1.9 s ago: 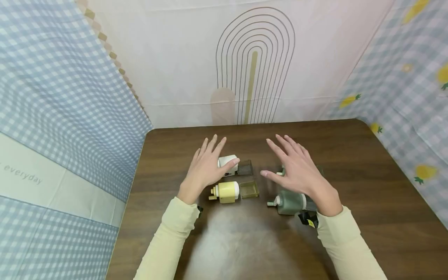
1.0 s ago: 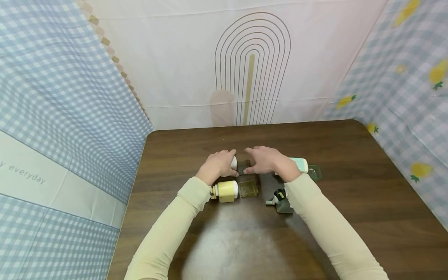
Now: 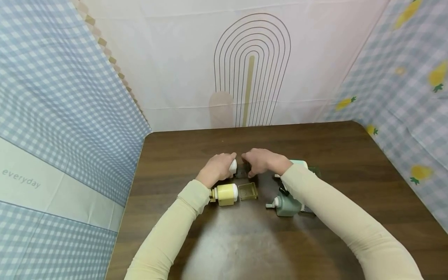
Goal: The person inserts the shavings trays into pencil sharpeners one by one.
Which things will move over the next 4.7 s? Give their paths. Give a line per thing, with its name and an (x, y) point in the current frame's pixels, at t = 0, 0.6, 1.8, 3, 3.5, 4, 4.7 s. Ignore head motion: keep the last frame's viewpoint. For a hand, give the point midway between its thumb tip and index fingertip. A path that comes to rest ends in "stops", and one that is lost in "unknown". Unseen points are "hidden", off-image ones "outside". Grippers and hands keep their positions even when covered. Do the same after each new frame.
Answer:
left hand: (236, 168) (236, 166) (236, 166) (235, 167) (235, 166) (235, 164) (236, 158)
right hand: (248, 170) (247, 170) (244, 169) (240, 171) (240, 172) (238, 171) (235, 171)

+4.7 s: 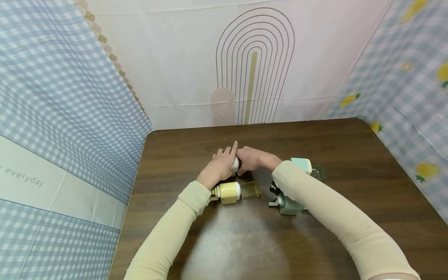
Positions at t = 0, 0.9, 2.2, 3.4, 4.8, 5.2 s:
left hand: (238, 157) (239, 159) (242, 187) (239, 191) stops
right hand: (238, 169) (238, 168) (249, 186) (249, 191) (244, 194) (243, 195)

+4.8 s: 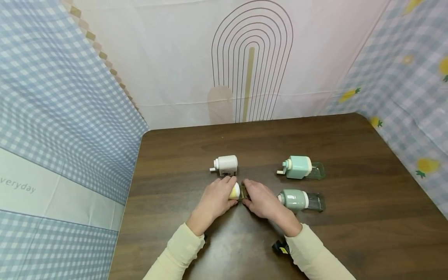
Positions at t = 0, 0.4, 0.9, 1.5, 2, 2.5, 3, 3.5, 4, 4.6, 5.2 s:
left hand: (238, 192) (239, 192) (239, 192) (238, 192) (237, 191) (236, 192) (237, 192) (240, 191) (248, 178) (264, 157) (296, 155)
right hand: (243, 194) (243, 195) (242, 195) (241, 197) (240, 196) (239, 197) (239, 197) (241, 190) (252, 177) (274, 158) (298, 147)

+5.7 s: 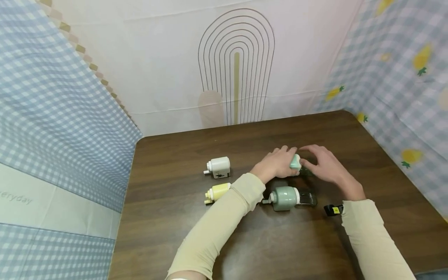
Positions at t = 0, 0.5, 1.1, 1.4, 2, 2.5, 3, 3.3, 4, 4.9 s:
left hand: (299, 160) (298, 163) (299, 163) (299, 163) (299, 163) (299, 163) (299, 164) (298, 164) (299, 164) (310, 185)
right hand: (301, 154) (308, 166) (303, 168) (302, 167) (301, 169) (300, 170) (298, 171) (296, 171) (295, 170) (310, 177)

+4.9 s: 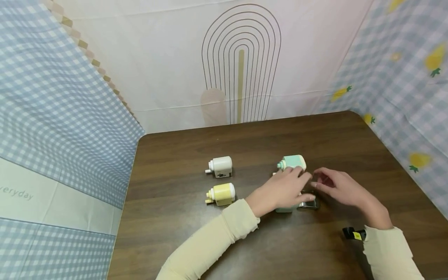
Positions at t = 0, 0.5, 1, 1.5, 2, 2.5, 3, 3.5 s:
left hand: (314, 187) (298, 202) (297, 201) (297, 201) (297, 201) (297, 202) (297, 201) (300, 203)
right hand: (314, 179) (310, 199) (305, 204) (300, 203) (300, 204) (296, 204) stops

